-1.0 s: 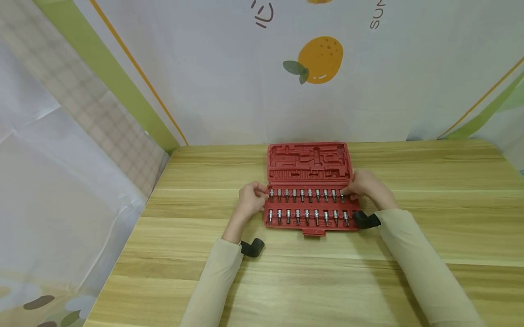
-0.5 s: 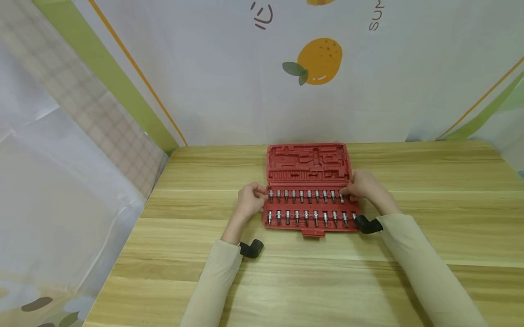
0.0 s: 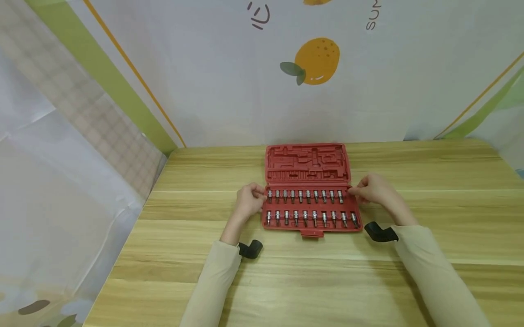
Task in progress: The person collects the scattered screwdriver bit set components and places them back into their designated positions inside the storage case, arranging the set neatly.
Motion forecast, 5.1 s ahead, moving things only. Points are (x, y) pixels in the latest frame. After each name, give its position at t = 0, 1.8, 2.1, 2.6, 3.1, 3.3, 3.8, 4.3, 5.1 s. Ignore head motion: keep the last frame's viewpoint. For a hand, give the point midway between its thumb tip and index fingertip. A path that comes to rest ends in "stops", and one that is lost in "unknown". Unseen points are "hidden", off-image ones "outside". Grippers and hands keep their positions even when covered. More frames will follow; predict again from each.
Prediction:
silver screwdriver bit socket: (357, 197) (402, 225) (403, 226) (403, 225) (394, 218) (387, 214) (373, 208) (357, 200) (350, 195)
right hand: (351, 197) (402, 224) (400, 224) (399, 224) (390, 216) (383, 212) (369, 205) (353, 197) (346, 192)

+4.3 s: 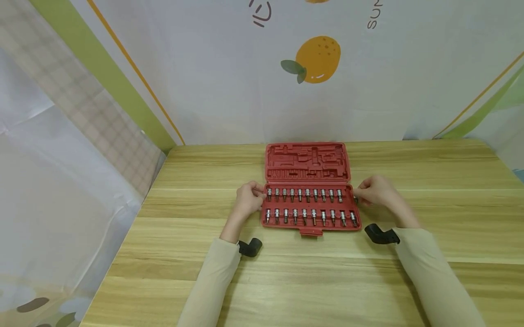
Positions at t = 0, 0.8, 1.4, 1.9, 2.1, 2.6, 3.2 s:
left hand: (261, 194) (261, 194) (261, 194) (260, 184) (259, 167) (263, 158) (259, 158)

